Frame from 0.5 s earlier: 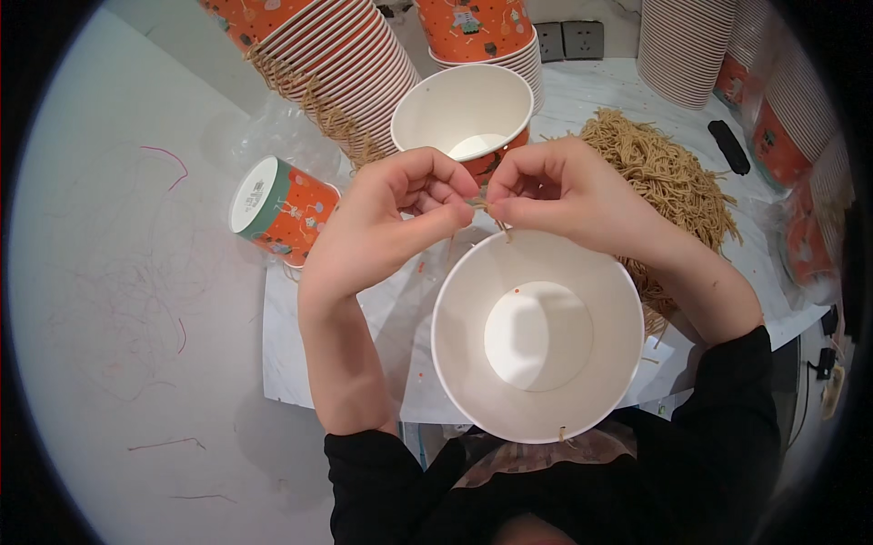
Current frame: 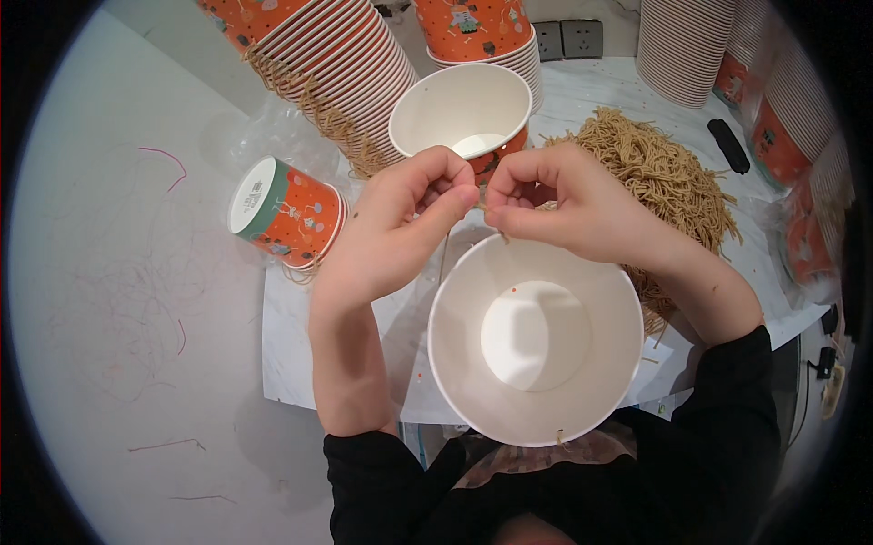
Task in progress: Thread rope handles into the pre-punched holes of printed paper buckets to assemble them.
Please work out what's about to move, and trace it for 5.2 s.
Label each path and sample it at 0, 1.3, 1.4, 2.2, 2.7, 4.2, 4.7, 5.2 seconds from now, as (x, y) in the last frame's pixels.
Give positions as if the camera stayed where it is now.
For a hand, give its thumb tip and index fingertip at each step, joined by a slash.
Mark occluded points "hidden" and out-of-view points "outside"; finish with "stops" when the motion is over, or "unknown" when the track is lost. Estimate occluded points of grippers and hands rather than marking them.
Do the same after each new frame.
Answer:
orange printed paper bucket: (536, 337) (534, 329) (533, 330) (530, 325) (523, 320) (544, 244) (433, 217) (216, 178)
tan rope handle: (484, 208) (495, 199) (492, 198) (472, 200) (473, 202) (434, 97) hidden hidden
left hand: (471, 194)/(462, 201) (483, 172)/(473, 147) (481, 171)/(471, 147) (440, 168)/(429, 154) (435, 179)/(424, 171) (320, 177)/(418, 112) (391, 315)/(424, 276) (236, 253)/(248, 232)
right hand: (493, 223)/(502, 225) (498, 200)/(498, 208) (499, 201)/(499, 208) (508, 210)/(503, 214) (505, 211)/(502, 213) (573, 72)/(540, 103) (524, 144)/(486, 155) (226, 252)/(215, 69)

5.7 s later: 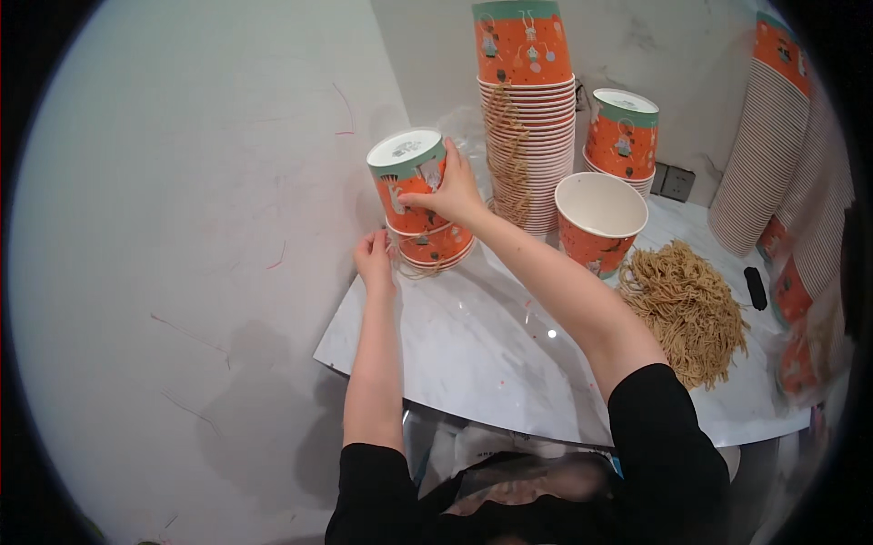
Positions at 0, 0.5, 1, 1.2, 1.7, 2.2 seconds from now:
orange printed paper bucket: (415, 184) (433, 208) (440, 206) stops
left hand: (378, 229)/(382, 232) (393, 246)/(396, 248) (403, 235)/(376, 224) (527, 257)/(531, 234) (584, 283)/(600, 259) (589, 288)/(597, 267)
right hand: (400, 203)/(452, 140) (434, 231)/(483, 169) (675, 261)/(677, 256) (659, 282)/(662, 277) (665, 309)/(667, 302) (611, 345)/(612, 339)

